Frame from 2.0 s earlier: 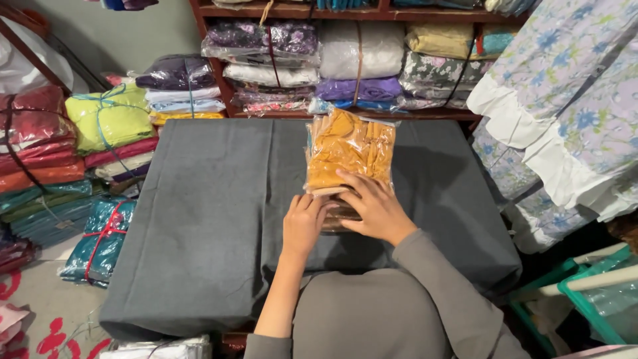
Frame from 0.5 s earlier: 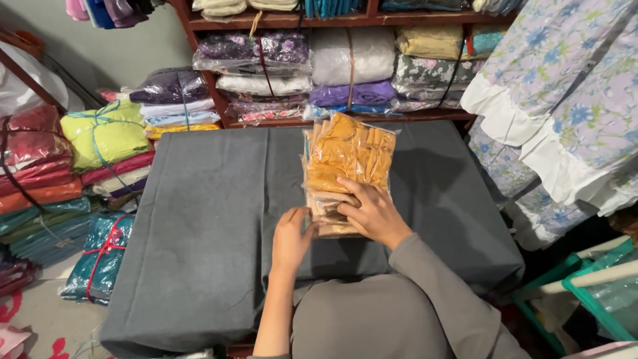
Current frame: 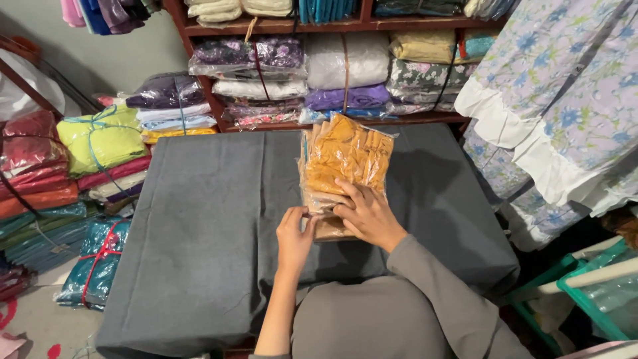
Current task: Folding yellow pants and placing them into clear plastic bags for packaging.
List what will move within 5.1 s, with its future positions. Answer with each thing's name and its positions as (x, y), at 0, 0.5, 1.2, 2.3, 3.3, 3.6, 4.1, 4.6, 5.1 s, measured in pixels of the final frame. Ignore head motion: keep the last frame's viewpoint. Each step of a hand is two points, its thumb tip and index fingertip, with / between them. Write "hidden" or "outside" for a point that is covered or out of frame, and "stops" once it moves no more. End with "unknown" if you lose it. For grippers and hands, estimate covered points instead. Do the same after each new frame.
bagged mustard-yellow pants: (348, 158) (348, 158) (348, 158) (348, 158) (351, 174) stops
left hand: (318, 222)/(310, 211) (314, 224)/(308, 220) (314, 231)/(308, 221) (321, 243)/(308, 220) (331, 212)/(301, 168) (287, 166)/(284, 157) (296, 157)/(294, 153) (317, 157)/(302, 146) (308, 174)/(296, 167)
right hand: (340, 211)/(342, 208) (340, 218)/(340, 214) (338, 226)/(335, 208) (349, 225)/(336, 208) (393, 163)/(374, 155) (396, 152)/(391, 138) (388, 146)/(384, 140) (372, 151)/(374, 149) (372, 169)/(387, 156)

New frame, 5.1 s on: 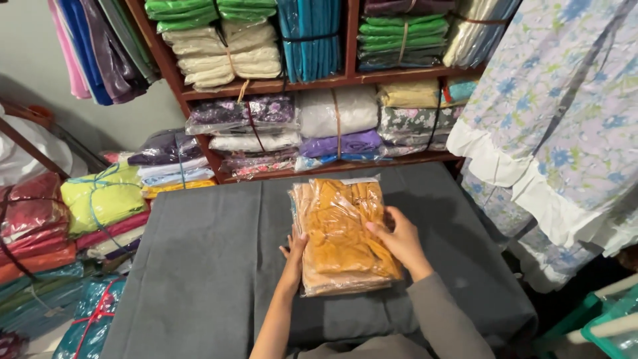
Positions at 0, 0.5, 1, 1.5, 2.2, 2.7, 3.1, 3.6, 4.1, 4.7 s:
bagged mustard-yellow pants: (347, 228) (449, 192) (440, 183) (436, 189) hidden hidden hidden hidden hidden hidden
bagged tan pants: hidden (344, 245) (344, 245) (344, 245) (427, 196) (437, 180) (436, 174) (436, 174) (436, 174) hidden
bagged tan pants: hidden hidden hidden hidden (345, 240) (345, 240) (345, 240) (345, 240) (347, 230) (444, 177)
left hand: (303, 235)/(292, 226) (305, 247)/(303, 230) (303, 246)/(304, 234) (306, 248)/(301, 230) (313, 247)/(306, 224) (304, 245)/(305, 227) (309, 245)/(304, 224) (313, 241)/(290, 215) (353, 244)/(343, 215) (357, 254)/(344, 224)
right hand: (367, 226)/(381, 211) (466, 177)/(468, 165) (405, 179)/(415, 160) (399, 184)/(409, 164) (448, 181)/(453, 164) (445, 179)/(464, 161) (408, 183)/(418, 163) (351, 237)/(366, 198) (368, 232)/(384, 213) (483, 174)/(484, 168)

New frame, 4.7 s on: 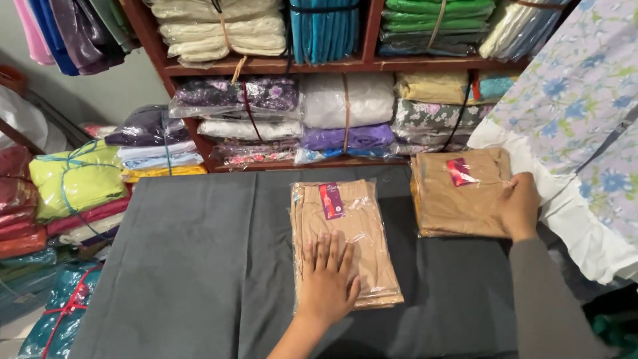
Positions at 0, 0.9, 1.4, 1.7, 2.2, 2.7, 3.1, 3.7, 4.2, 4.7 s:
bagged tan pants: (465, 192) (476, 202) (476, 202) hidden hidden hidden hidden hidden hidden hidden
bagged tan pants: (345, 242) (345, 242) (409, 209) (458, 195) (457, 197) (457, 197) (457, 197) hidden hidden hidden
bagged tan pants: hidden hidden (341, 249) (341, 249) (341, 249) (341, 249) (341, 249) (439, 187) (454, 179) (461, 181)
left hand: (359, 281)/(347, 243) (361, 284)/(352, 245) (354, 278)/(348, 243) (350, 281)/(341, 247) (350, 281)/(343, 248) (351, 280)/(344, 247) (372, 299)/(368, 279) (372, 296)/(364, 258) (374, 290)/(366, 253) (373, 290)/(365, 253)
right hand: (510, 192)/(512, 186) (400, 221)/(413, 214) (450, 195)/(449, 185) (495, 181)/(502, 169) (426, 201)/(437, 180) (380, 233)/(400, 201) (374, 243)/(378, 239) (473, 181)/(471, 171) (482, 179)/(484, 168) (420, 192)/(431, 170)

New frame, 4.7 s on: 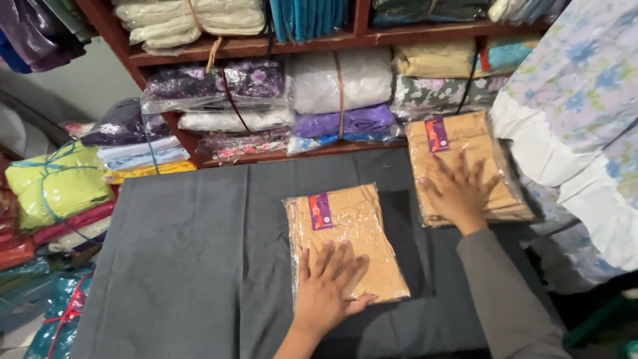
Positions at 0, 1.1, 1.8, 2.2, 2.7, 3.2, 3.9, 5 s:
bagged tan pants: (344, 245) (393, 231) (477, 173) (477, 173) (477, 173) hidden hidden hidden
bagged tan pants: hidden (335, 265) (335, 265) (335, 265) (351, 264) (470, 164) (470, 169) hidden
bagged tan pants: hidden hidden hidden hidden hidden (349, 253) (349, 253) (482, 173)
left hand: (375, 294)/(364, 255) (357, 289)/(353, 255) (360, 287)/(357, 260) (359, 290)/(355, 262) (330, 290)/(325, 263) (347, 286)/(338, 257) (348, 284)/(340, 254) (359, 289)/(353, 256)
right hand: (423, 180)/(435, 154) (437, 222)/(434, 203) (433, 180)/(452, 151) (384, 226)/(401, 207) (399, 243)/(396, 238) (519, 151)/(522, 147) (374, 232)/(397, 219) (478, 178)/(487, 148)

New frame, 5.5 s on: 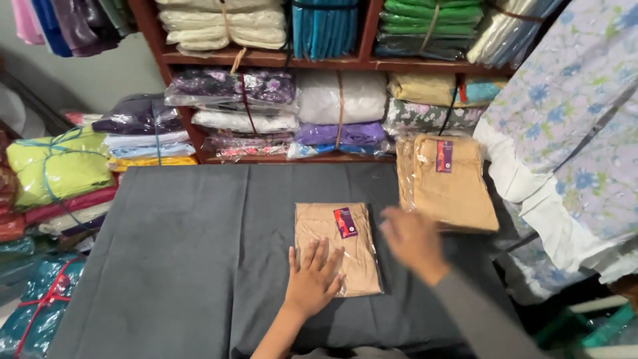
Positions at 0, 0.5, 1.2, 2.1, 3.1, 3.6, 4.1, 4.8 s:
bagged tan pants: (338, 249) (378, 242) (445, 177) (443, 173) (442, 167) (453, 173) (467, 168) (458, 173)
left hand: (341, 277)/(339, 247) (334, 278)/(336, 248) (341, 280)/(336, 249) (338, 287)/(337, 259) (401, 255)/(428, 229) (395, 255)/(425, 228) (397, 251)/(428, 226) (389, 246)/(406, 229)
right hand: (389, 225)/(391, 208) (399, 229)/(397, 214) (417, 188)/(426, 157) (448, 202)/(458, 191) (462, 191)/(462, 178) (443, 214)/(429, 203) (446, 208)/(446, 192) (431, 214)/(416, 204)

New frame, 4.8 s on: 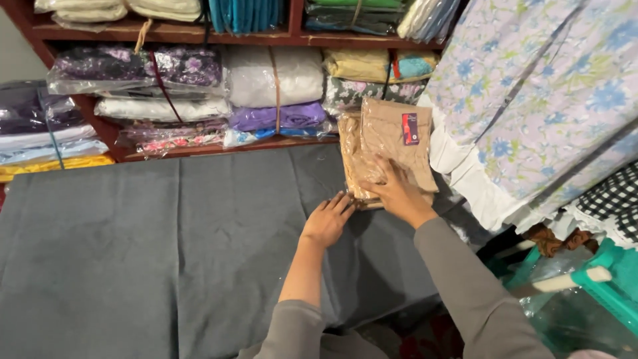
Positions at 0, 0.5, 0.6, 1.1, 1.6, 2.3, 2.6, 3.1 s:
left hand: (338, 225)/(353, 206) (337, 227)/(354, 202) (337, 227)/(354, 201) (339, 227)/(358, 194) (342, 225)/(342, 196) (343, 224)/(345, 204) (363, 188)/(356, 165) (352, 202)/(352, 170)
right hand: (375, 188)/(360, 180) (372, 188)/(368, 182) (371, 189)/(368, 182) (364, 188)/(362, 183) (357, 205)/(356, 187) (355, 202)/(354, 181) (369, 182)/(368, 161) (368, 180)/(366, 158)

